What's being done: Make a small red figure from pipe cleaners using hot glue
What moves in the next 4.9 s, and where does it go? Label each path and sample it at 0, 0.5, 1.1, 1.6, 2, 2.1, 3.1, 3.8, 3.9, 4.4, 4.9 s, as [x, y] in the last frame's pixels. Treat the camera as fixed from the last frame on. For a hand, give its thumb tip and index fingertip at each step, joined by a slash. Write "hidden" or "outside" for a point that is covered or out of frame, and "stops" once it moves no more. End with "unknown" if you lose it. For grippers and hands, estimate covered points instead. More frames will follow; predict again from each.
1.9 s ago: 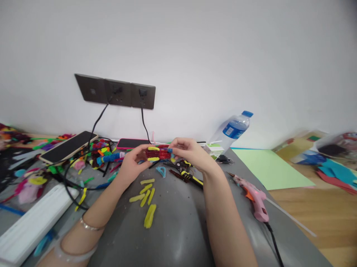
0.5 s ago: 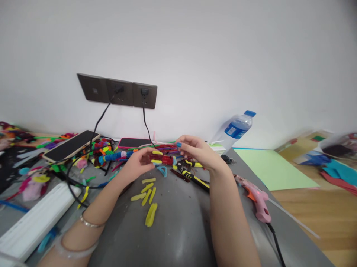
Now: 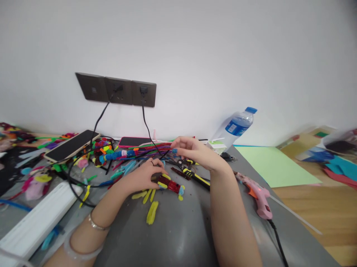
left hand: [161, 187]/[168, 178] [162, 169]/[163, 164] [162, 164]/[161, 167] [160, 159]/[158, 164] [161, 162]/[161, 164] [160, 161]/[160, 163] [159, 161]/[157, 165] [159, 158]/[161, 155] [159, 158]/[159, 153] [155, 153]/[153, 151] [153, 151]/[150, 150]
right hand: [173, 152]/[172, 150] [161, 160]/[163, 160] [162, 161]/[165, 157] [165, 161]/[168, 157] [164, 161]/[167, 157] [164, 160]/[167, 156] [163, 161]/[167, 158] [163, 155]/[166, 160] [161, 154]/[164, 161] [154, 152]/[159, 163] [152, 151]/[156, 164]

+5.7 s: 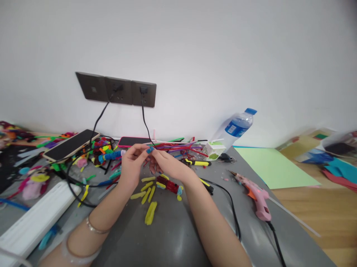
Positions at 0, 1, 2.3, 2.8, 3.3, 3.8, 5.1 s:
left hand: [150, 149]/[148, 148] [150, 150]/[148, 150] [154, 154]/[154, 155] [152, 148]/[154, 156] [160, 163]/[158, 159] [161, 171]/[163, 163] [157, 187]/[164, 175]
right hand: [149, 147]/[152, 166] [150, 148]/[153, 163] [156, 156]/[161, 169] [169, 150]/[167, 157] [234, 180]/[230, 180] [227, 208]/[230, 207] [215, 197]/[214, 199]

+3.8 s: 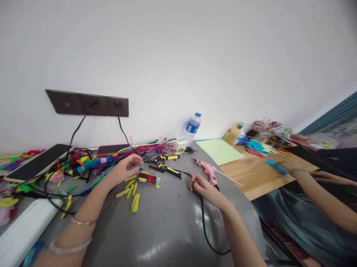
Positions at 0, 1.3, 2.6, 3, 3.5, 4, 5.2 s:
red pipe cleaner figure: [149, 179] [149, 178] [135, 149] [137, 150] [143, 152] stops
left hand: [141, 168]/[142, 162] [140, 183]/[144, 173] [132, 154]/[129, 150] [133, 156]/[131, 150] [136, 160]/[135, 152] stops
right hand: [191, 184]/[193, 183] [184, 179]/[184, 182] [154, 145]/[155, 145] [158, 145]/[159, 145] [154, 150]/[153, 151] [153, 152]/[152, 152] [155, 148]/[154, 144]

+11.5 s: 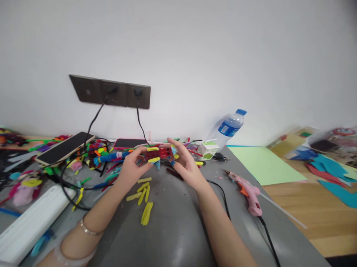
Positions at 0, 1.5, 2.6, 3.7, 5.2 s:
red pipe cleaner figure: [160, 154] [165, 156] [149, 146] [166, 190] [167, 191]
left hand: [152, 162]/[152, 152] [162, 167]/[166, 160] [151, 153]/[150, 149] [162, 180]/[162, 182] [163, 181]/[165, 182]
right hand: [172, 164]/[167, 139] [172, 156]/[170, 139] [184, 147]/[183, 143] [227, 172]/[220, 169] [216, 179]/[209, 176]

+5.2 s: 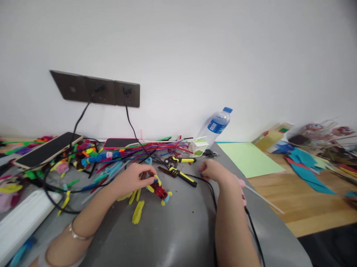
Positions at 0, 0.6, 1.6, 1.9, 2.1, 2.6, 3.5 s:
red pipe cleaner figure: [158, 189] [158, 190] [159, 190] [158, 186] [158, 180] stops
left hand: [154, 179]/[156, 180] [155, 179]/[155, 182] [156, 180]/[155, 183] [155, 174]/[155, 179] [153, 171]/[154, 174] [152, 166]/[154, 164] [143, 152]/[142, 154]
right hand: [206, 175]/[200, 172] [203, 173]/[196, 170] [196, 165]/[191, 162] [177, 155]/[173, 152] [167, 155]/[163, 152] [157, 160]/[159, 159] [208, 139]/[209, 138]

